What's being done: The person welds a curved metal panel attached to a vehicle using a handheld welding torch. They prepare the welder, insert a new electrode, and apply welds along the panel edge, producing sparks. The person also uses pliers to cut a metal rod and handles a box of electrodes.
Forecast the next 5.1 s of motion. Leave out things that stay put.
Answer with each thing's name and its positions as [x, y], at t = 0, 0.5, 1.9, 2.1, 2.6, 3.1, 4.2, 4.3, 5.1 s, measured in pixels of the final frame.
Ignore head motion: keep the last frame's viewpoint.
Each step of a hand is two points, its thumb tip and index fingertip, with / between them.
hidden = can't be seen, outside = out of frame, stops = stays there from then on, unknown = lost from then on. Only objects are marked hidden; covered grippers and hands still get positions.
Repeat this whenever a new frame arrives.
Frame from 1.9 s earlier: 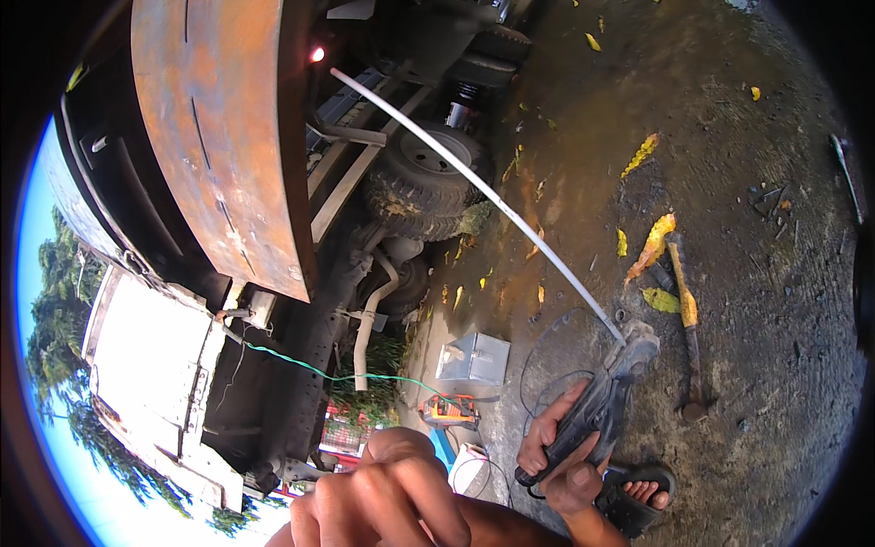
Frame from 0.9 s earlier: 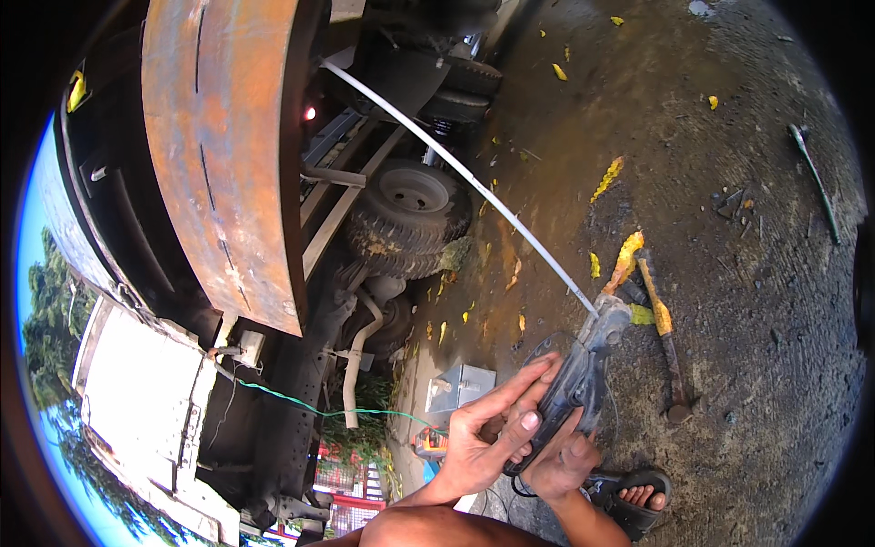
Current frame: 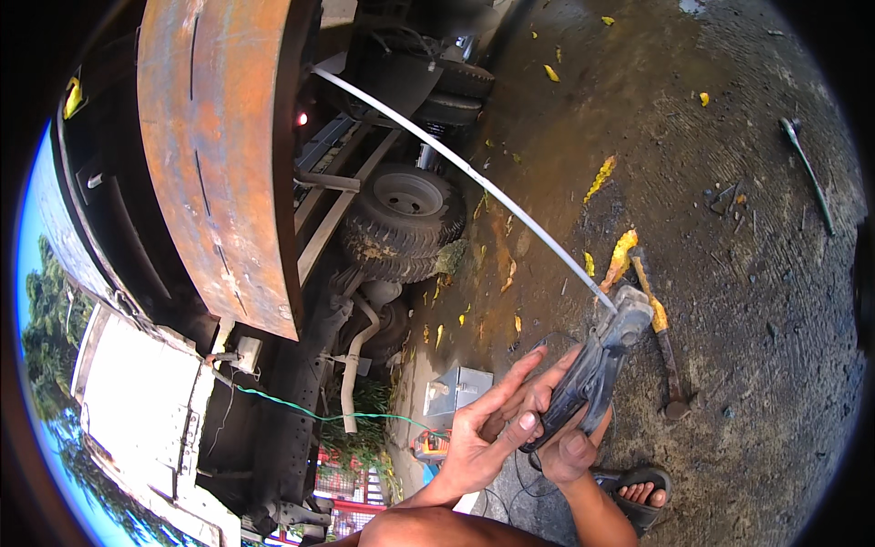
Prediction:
black welding electrode holder with rod: [591, 372] [582, 360] [578, 368] [579, 368] [590, 371] [576, 371] [579, 371] [579, 370] [564, 368]
right hand: [576, 432]/[565, 360] [631, 375]/[560, 347] [601, 416]/[553, 355] [602, 414]/[553, 354] [615, 405]/[574, 352] [591, 421]/[552, 360] [604, 410]/[560, 352] [602, 408]/[556, 355] [582, 419]/[542, 355]

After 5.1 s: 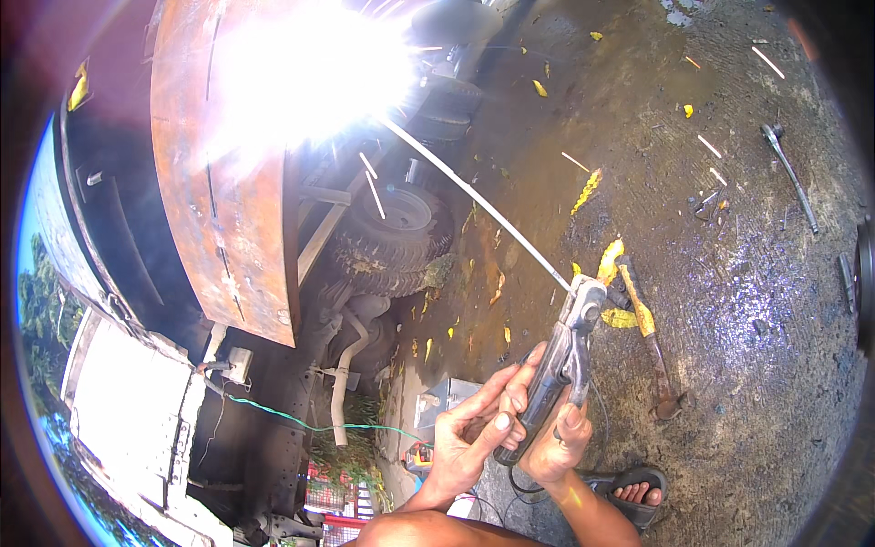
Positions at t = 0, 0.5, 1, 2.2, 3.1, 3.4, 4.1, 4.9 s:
black welding electrode holder with rod: [556, 366] [556, 367] [550, 387] [533, 390] [532, 387] [550, 387] [555, 382] [561, 394]
left hand: [510, 419]/[506, 370] [511, 418]/[509, 370] [510, 418]/[514, 376] [494, 417]/[499, 383] [464, 412]/[502, 374] [461, 406]/[504, 374] [506, 454]/[517, 390] [510, 458]/[513, 391]
right hand: [577, 411]/[535, 355] [578, 410]/[538, 356] [557, 429]/[532, 376] [544, 429]/[510, 383] [575, 403]/[521, 382] [604, 388]/[537, 373] [561, 432]/[538, 369] [515, 461]/[540, 384]

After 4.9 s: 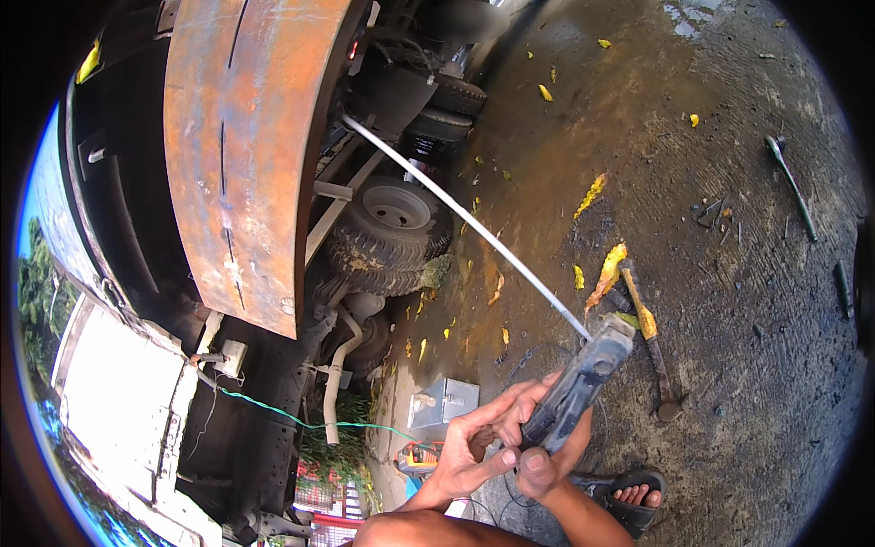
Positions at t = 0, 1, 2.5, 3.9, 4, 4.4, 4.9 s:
black welding electrode holder with rod: [574, 391] [573, 405] [591, 378] [581, 379] stops
left hand: [521, 457]/[523, 389] [512, 452]/[524, 395] [479, 458]/[522, 394] [510, 459]/[524, 387] [513, 463]/[522, 393] [510, 470]/[517, 393] [513, 471]/[520, 393]
right hand: [533, 456]/[553, 380] [497, 470]/[536, 405] [589, 430]/[569, 369] [603, 411]/[564, 368] [588, 419]/[554, 368] [575, 433]/[551, 370] [581, 436]/[558, 369]

